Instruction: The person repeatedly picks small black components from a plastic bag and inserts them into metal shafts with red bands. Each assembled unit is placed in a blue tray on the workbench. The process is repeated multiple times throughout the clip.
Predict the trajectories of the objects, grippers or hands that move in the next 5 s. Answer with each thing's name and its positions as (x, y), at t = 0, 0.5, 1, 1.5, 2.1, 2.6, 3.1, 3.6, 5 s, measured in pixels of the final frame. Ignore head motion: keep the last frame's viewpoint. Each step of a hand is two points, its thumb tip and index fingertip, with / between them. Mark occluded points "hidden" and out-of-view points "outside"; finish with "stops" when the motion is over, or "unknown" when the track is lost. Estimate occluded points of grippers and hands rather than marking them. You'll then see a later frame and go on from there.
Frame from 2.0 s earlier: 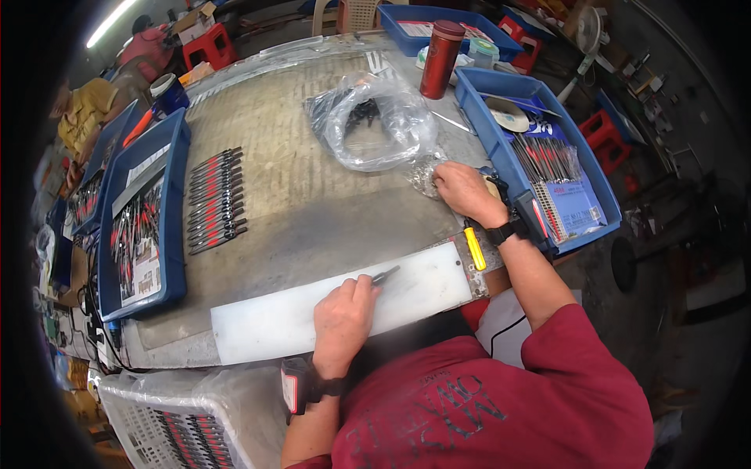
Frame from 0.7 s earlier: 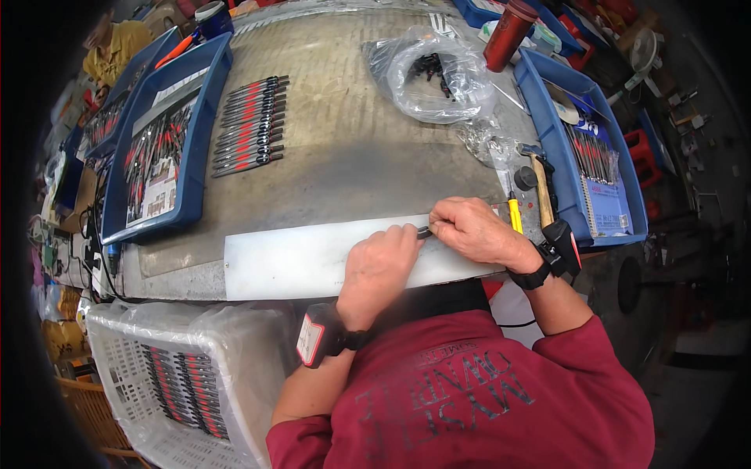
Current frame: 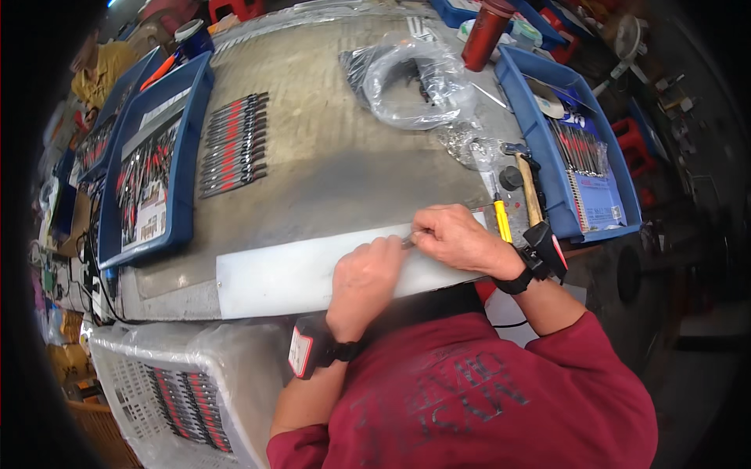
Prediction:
right hand: (414, 236)/(421, 232) (464, 165)/(466, 160) (472, 151)/(472, 152) (477, 148)/(480, 148) (423, 239)/(426, 234) (421, 239)/(425, 235) (419, 239)/(427, 231) (412, 237)/(413, 232) (419, 247)/(417, 250)

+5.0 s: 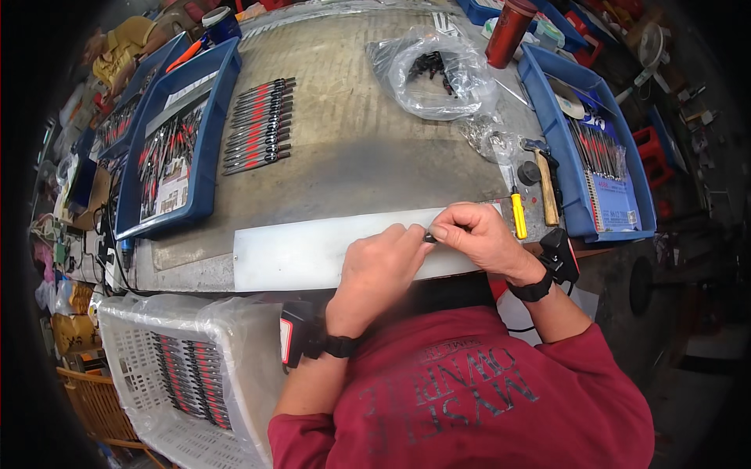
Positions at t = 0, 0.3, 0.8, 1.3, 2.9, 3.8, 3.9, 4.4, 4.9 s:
metal compass with red bands and black head: (424, 238) (425, 236) (424, 235) (435, 243) (422, 241) (427, 245) (427, 234) (386, 200) (269, 169)
left hand: (428, 248)/(412, 246) (426, 244)/(418, 232) (428, 245)/(419, 233) (436, 238)/(421, 248) (418, 221)/(397, 246) (424, 235)/(405, 245) (423, 234)/(407, 241) (393, 206)/(377, 203) (283, 173)/(276, 167)
right hand: (434, 232)/(433, 235) (433, 221)/(432, 225) (445, 236)/(435, 224) (447, 251)/(441, 238) (434, 244)/(432, 230) (436, 248)/(431, 238) (436, 239)/(432, 227) (434, 227)/(430, 201) (433, 233)/(427, 215)

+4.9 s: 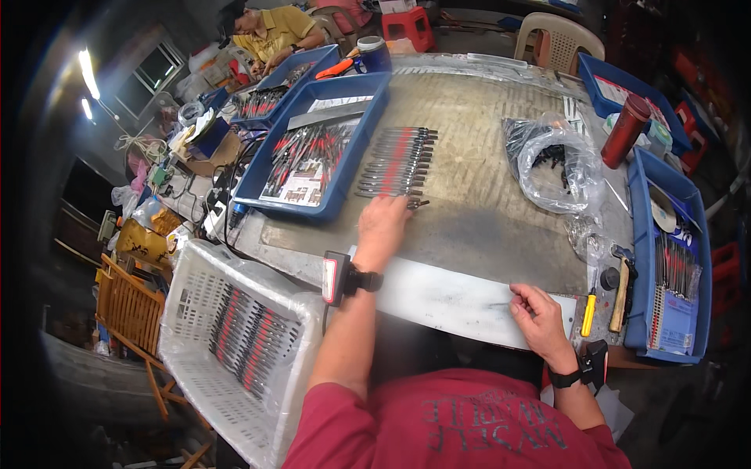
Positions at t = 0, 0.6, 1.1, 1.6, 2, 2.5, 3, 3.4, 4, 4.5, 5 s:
metal shaft with red band: hidden hidden hidden hidden hidden hidden hidden (382, 130) (532, 257) (528, 268) (497, 266)
left hand: (408, 213)/(404, 205) (396, 211)/(395, 208) (392, 208)/(397, 203) (361, 154)/(363, 151) (319, 174)/(317, 174) (324, 187)/(323, 185) (310, 167)/(307, 167) (364, 136)/(361, 139) (515, 244)/(515, 232) (522, 257)/(522, 251) (495, 248)/(496, 247)
right hand: (514, 307)/(514, 290) (513, 308)/(513, 291) (513, 308)/(514, 293) (518, 306)/(517, 292) (519, 306)/(519, 292) (519, 305)/(521, 292) (520, 305)/(519, 292) (518, 304)/(517, 291) (551, 280)/(553, 272) (539, 292)/(540, 285) (605, 295)/(613, 281)

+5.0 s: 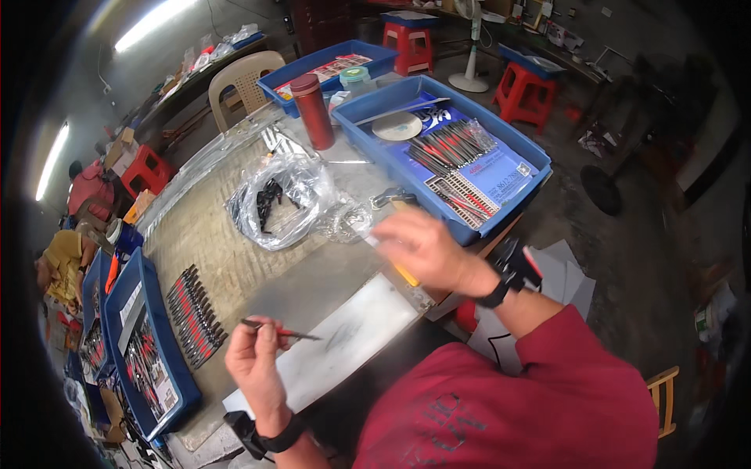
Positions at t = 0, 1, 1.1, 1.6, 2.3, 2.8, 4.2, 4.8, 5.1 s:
metal shaft with red band: (282, 332) (298, 357) (298, 357) (296, 361) (309, 354) (335, 345) (340, 346) (343, 350) (345, 357)
second metal shaft with red band: hidden hidden hidden (461, 186) (405, 211) (345, 339) (345, 343) (348, 347) (349, 356)
left hand: (265, 325)/(267, 321) (291, 349)/(292, 350) (292, 349)/(292, 350) (286, 350)/(289, 354) (298, 344)/(303, 349) (324, 337)/(332, 335) (331, 338)/(338, 336) (333, 336)/(341, 340) (342, 345)/(345, 355)
right hand: (387, 250)/(380, 235) (468, 201)/(469, 199) (467, 200)/(468, 198) (470, 195)/(472, 191) (410, 226)/(409, 218) (346, 347)/(344, 342) (344, 344)/(347, 347) (347, 348)/(346, 349) (340, 331)/(346, 328)

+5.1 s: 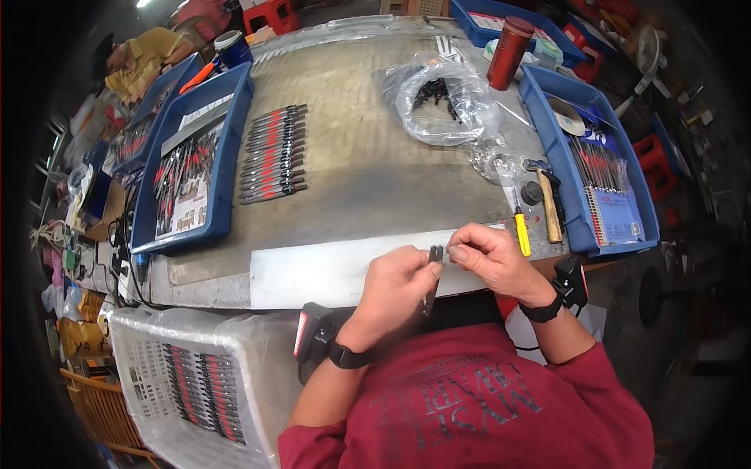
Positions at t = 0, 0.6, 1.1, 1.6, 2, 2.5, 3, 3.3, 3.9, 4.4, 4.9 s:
metal shaft with red band: (431, 280) (435, 278) (434, 247) (401, 239) (401, 246) stops
second metal shaft with red band: (435, 281) (439, 280) (438, 251) (405, 241) (404, 249) stops
left hand: (437, 266)/(431, 278) (443, 281)/(437, 280) (436, 252)/(431, 238) (405, 244)/(396, 242) (406, 251)/(397, 250) stops
right hand: (450, 253)/(452, 253) (449, 262)/(454, 263) (443, 231)/(444, 239) (471, 105)/(474, 91) (456, 78)/(467, 65) (443, 76)/(447, 66) (437, 55)/(437, 58) (439, 53)/(436, 53) (456, 48)/(456, 46) (447, 110)/(437, 103) (445, 111)/(437, 104)

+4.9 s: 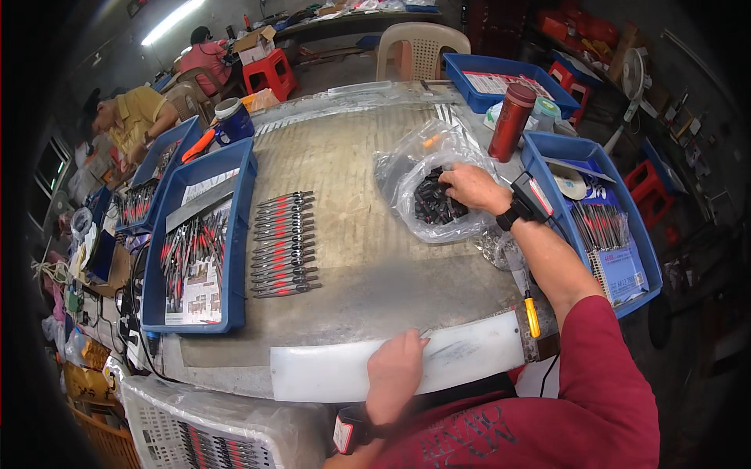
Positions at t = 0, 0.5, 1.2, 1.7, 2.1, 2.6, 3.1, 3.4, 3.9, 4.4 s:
metal shaft with red band: (419, 337) (419, 335) (429, 339) (452, 355) (452, 359) (453, 361) (456, 367) (454, 370) stops
second metal shaft with red band: (422, 339) (423, 337) (432, 342) (454, 358) (454, 362) (455, 364) (457, 369) (455, 372) stops
small black plastic cap: hidden (451, 177) (483, 302) (483, 345) (476, 351) (477, 354) (473, 360) (470, 365) stops
left hand: (424, 344)/(414, 342) (423, 342)/(413, 341) (427, 345)/(420, 341) (450, 364)/(444, 357) (451, 367)/(443, 361) (452, 370)/(446, 361) (454, 374)/(448, 364) (454, 376)/(449, 367) (455, 377)/(450, 367) (461, 378)/(450, 377)
right hand: (450, 192)/(442, 183) (451, 188)/(449, 177) (485, 310)/(481, 296) (483, 353)/(479, 338) (480, 357)/(475, 345) (479, 362)/(473, 349) (477, 367)/(472, 354) (474, 371)/(470, 360) stops

